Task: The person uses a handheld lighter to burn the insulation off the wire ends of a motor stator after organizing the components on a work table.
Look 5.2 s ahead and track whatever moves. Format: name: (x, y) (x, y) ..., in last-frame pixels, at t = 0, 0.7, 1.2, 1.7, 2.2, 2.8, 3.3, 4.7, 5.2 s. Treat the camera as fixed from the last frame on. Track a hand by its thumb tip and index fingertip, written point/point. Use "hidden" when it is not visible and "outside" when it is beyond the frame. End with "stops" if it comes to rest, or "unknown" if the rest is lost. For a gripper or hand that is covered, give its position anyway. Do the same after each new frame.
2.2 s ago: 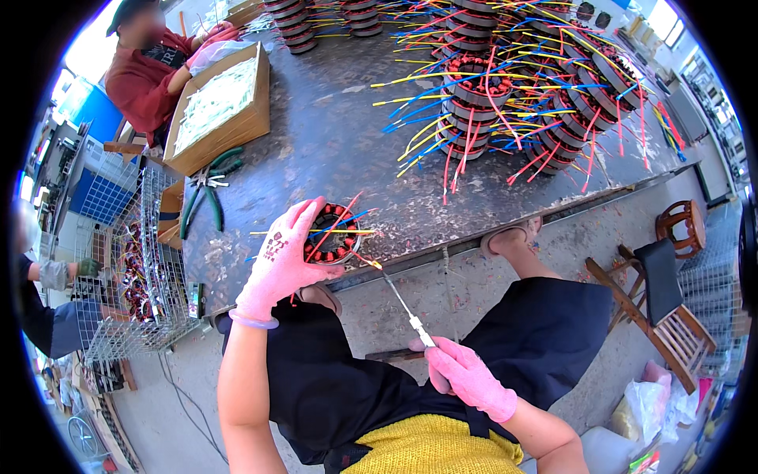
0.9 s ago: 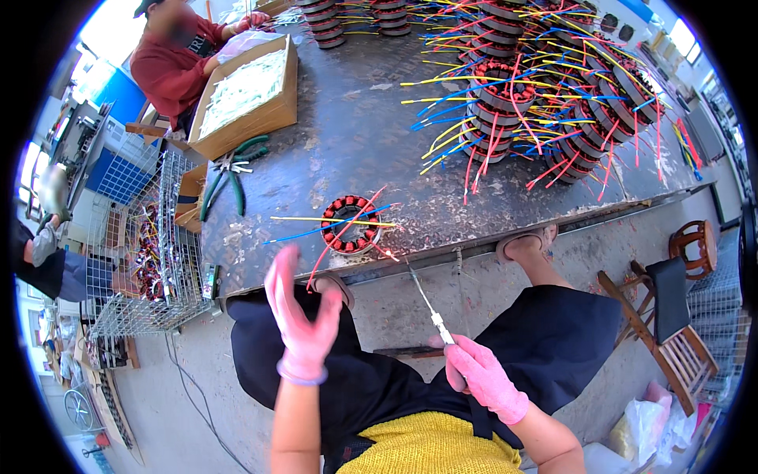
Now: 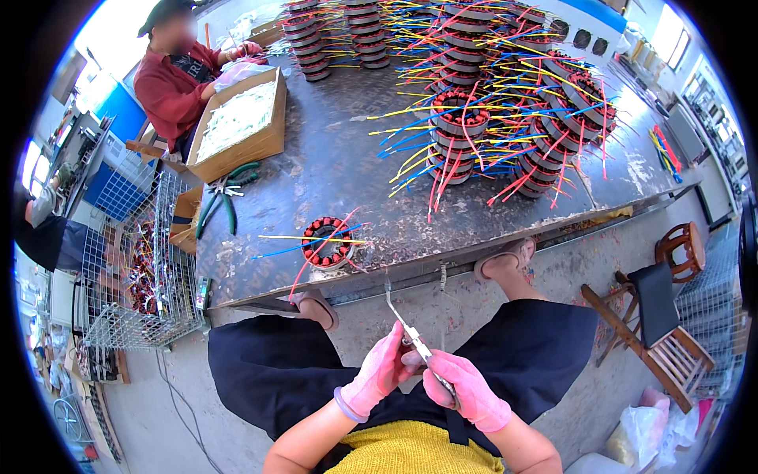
long-nozzle torch lighter: (413, 337) (415, 335) (414, 332) (418, 332) (419, 332) (426, 327) (417, 328) (415, 325) (408, 330)
left hand: (395, 321)/(421, 345) (392, 319)/(419, 338) (391, 319)/(418, 335) (395, 325)/(422, 335) (396, 323)/(422, 339) (261, 369)/(248, 374) (270, 435)/(265, 434) (311, 285)/(301, 221) (329, 287)/(324, 223)
right hand: (437, 357)/(408, 366) (435, 354)/(409, 365) (435, 354)/(410, 367) (438, 354)/(408, 359) (439, 353)/(411, 363) (444, 346)/(420, 352) (436, 346)/(415, 352) (426, 350)/(410, 348) (419, 354)/(405, 350)

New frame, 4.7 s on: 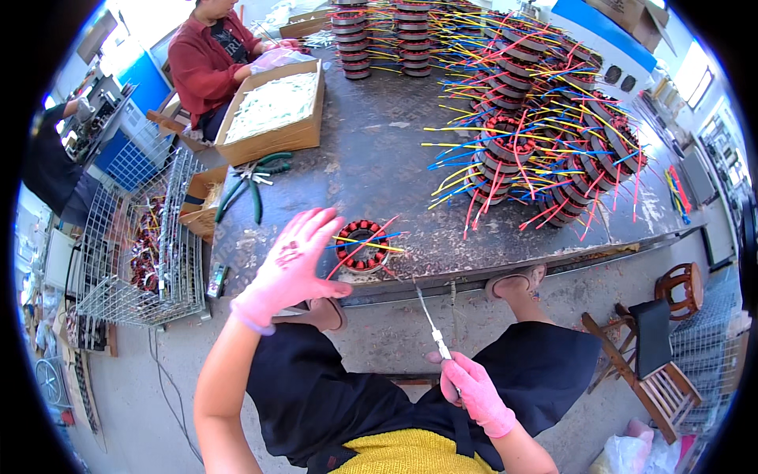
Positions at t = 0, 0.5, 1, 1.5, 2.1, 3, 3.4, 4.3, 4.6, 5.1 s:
long-nozzle torch lighter: (438, 338) (430, 342) (425, 342) stops
left hand: (341, 287)/(339, 221) (356, 290)/(359, 226) stops
right hand: (448, 363)/(430, 359) (440, 366)/(424, 361) (436, 368)/(420, 363) stops

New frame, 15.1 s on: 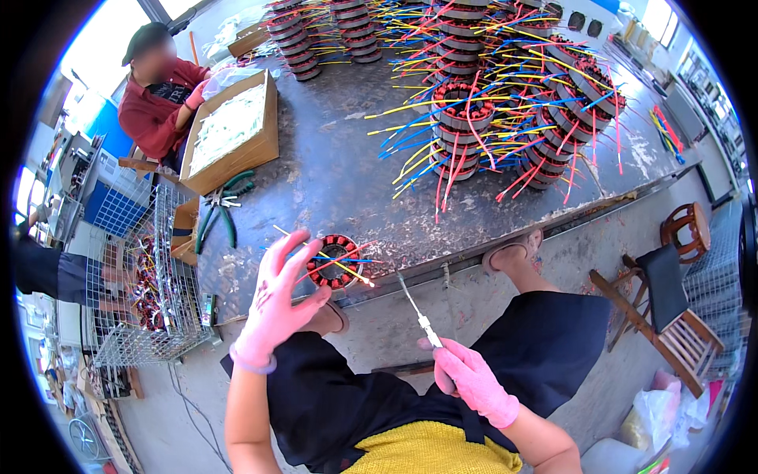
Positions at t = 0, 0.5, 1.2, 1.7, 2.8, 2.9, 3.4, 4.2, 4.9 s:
left hand: (330, 296)/(323, 248) (401, 331)/(424, 330) (405, 335)/(427, 341) (361, 334)/(359, 317) (341, 300)/(332, 238) stops
right hand: (440, 350)/(420, 345) (451, 358)/(423, 367) unknown

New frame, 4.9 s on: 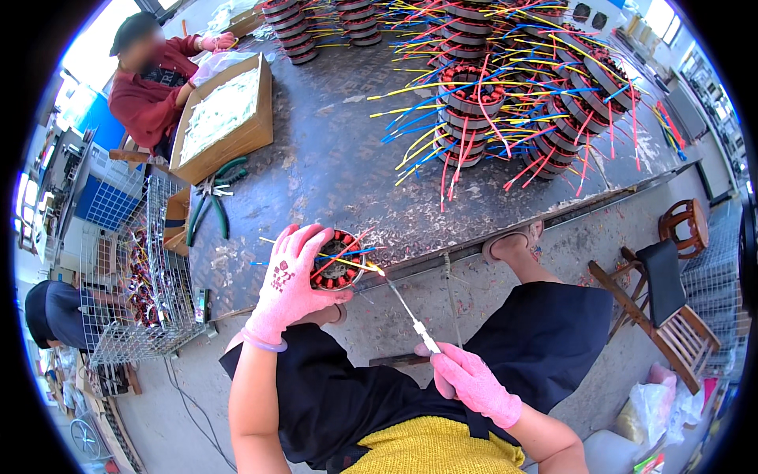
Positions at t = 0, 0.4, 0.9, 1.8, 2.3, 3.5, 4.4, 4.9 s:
ring motor stator with colored wires: (334, 262) (333, 261) (333, 260) (320, 269) (327, 261) stops
long-nozzle torch lighter: (420, 328) (420, 328) (427, 324) (489, 293) (441, 313) (419, 320) stops
right hand: (436, 359)/(419, 352) (436, 359)/(418, 352) (440, 354)/(422, 349) (502, 324)/(489, 336) (457, 347)/(440, 338) (436, 350)/(419, 344) (434, 350)/(415, 346) (431, 351)/(413, 344)

